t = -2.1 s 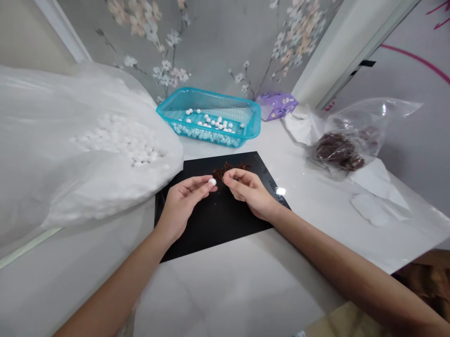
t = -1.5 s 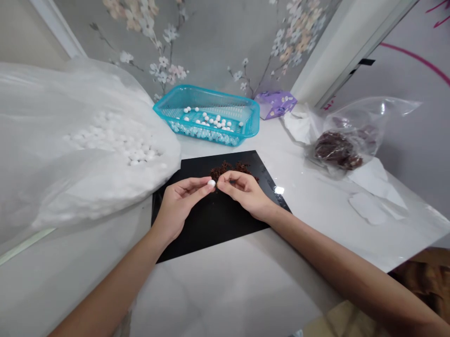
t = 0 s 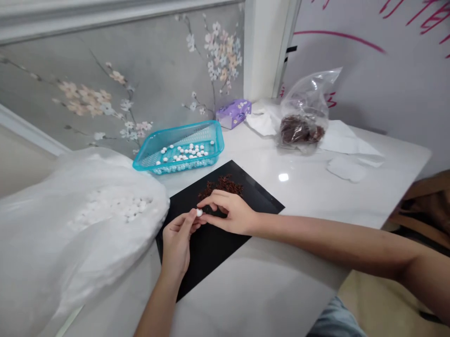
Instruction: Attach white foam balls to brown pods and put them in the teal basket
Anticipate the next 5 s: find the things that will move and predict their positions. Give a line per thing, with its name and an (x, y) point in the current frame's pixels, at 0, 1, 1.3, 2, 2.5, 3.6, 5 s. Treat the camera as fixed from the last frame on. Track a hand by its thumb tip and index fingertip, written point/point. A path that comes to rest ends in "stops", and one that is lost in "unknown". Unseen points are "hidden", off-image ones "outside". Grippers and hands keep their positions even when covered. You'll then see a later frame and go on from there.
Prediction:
white foam ball: hidden hidden hidden hidden hidden (184, 206) (197, 206)
left hand: (196, 211)/(200, 214) (194, 209)/(202, 213) (190, 209)/(203, 211) (190, 211)/(202, 217) (185, 211)/(195, 215) (182, 209)/(180, 205) (197, 208)/(196, 204)
right hand: (203, 219)/(198, 208) (202, 213)/(201, 210) (193, 144)/(191, 140) (136, 194)/(131, 199) unknown

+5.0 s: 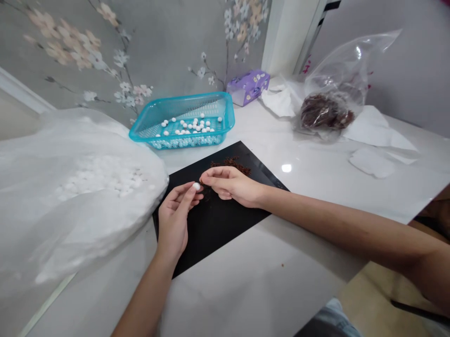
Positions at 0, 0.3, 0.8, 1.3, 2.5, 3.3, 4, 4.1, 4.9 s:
white foam ball: (196, 186) (197, 187) (198, 188) (198, 188) (204, 192) (201, 189) hidden hidden hidden
left hand: (196, 189)/(195, 184) (196, 189)/(197, 185) (198, 191)/(198, 185) (198, 191)/(197, 185) (203, 196)/(201, 189) (198, 191)/(199, 186) (186, 191)/(196, 187) stops
right hand: (202, 179)/(203, 182) (202, 180)/(203, 183) (202, 181)/(203, 183) (201, 182)/(204, 186) (203, 188)/(213, 188) (203, 196)/(201, 190) (181, 115)/(184, 112) (155, 131)/(158, 131) (192, 197)/(186, 185)

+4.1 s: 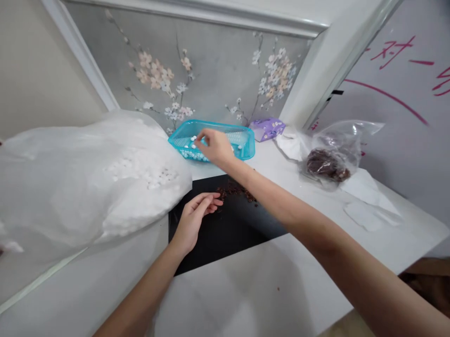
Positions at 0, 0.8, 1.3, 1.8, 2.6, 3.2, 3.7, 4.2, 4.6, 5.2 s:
left hand: (213, 196)/(220, 196) (213, 198)/(214, 194) (213, 196)/(213, 189) (215, 198)/(215, 192) (215, 196)/(216, 195) (215, 196)/(217, 195) (215, 197)/(217, 196) (216, 197)/(220, 196) (213, 195)/(217, 194) (218, 198)/(221, 197)
right hand: (197, 143)/(198, 144) (214, 202)/(208, 192) (245, 188)/(241, 186) (243, 189)/(243, 190) (226, 200)/(231, 200) (224, 204)/(223, 203) (222, 205)/(216, 202) (220, 208)/(220, 206) (222, 204)/(221, 203) (232, 201)/(225, 195)

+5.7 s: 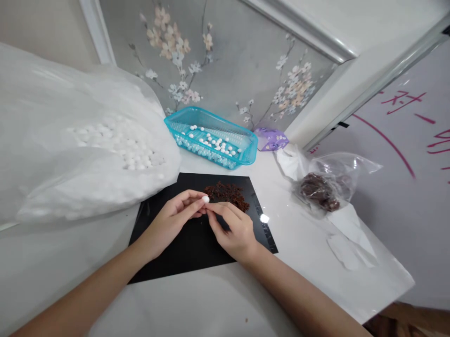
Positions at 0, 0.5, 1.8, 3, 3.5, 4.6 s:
left hand: (205, 200)/(208, 198) (208, 205)/(209, 202) (209, 208)/(210, 207) (209, 210)/(210, 209) (209, 209)/(211, 209) (208, 203)/(211, 211)
right hand: (214, 213)/(203, 208) (222, 207)/(218, 202) (220, 211)/(212, 212) (220, 213)/(214, 213) (219, 214)/(216, 213) (212, 215)/(211, 205)

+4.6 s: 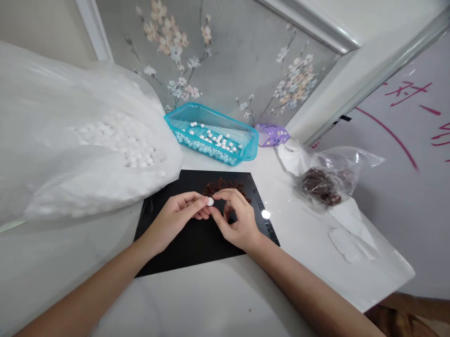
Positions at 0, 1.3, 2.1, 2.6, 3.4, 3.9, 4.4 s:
left hand: (210, 199)/(213, 206) (203, 200)/(206, 207) (198, 190)/(201, 186) (199, 190)/(201, 186) (205, 195)/(206, 189) stops
right hand: (214, 210)/(213, 200) (156, 159)/(156, 160) (212, 195)/(207, 189) (216, 200)/(208, 198) (213, 194)/(213, 197) stops

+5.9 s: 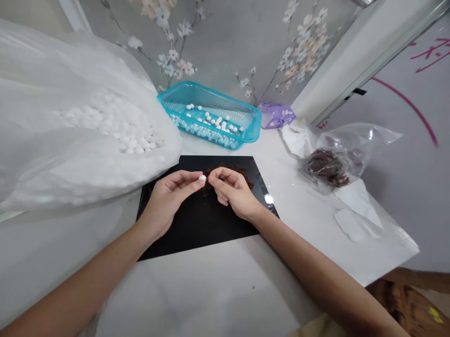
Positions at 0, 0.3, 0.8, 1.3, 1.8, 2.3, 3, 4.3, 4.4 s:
white foam ball: hidden hidden hidden hidden hidden hidden hidden (179, 146) (192, 162)
left hand: (204, 183)/(202, 176) (204, 183)/(202, 176) (205, 185)/(203, 178) (205, 183)/(205, 176) (201, 176)/(205, 180) (205, 180)/(207, 179) (198, 174)/(203, 178) (181, 166)/(193, 171) (186, 168)/(196, 170)
right hand: (211, 177)/(212, 181) (210, 178)/(211, 182) (209, 180)/(214, 183) (209, 179)/(215, 182) (206, 185)/(212, 172) (202, 189)/(208, 176) (207, 183)/(205, 174) (180, 150)/(181, 148) (193, 165)/(193, 162)

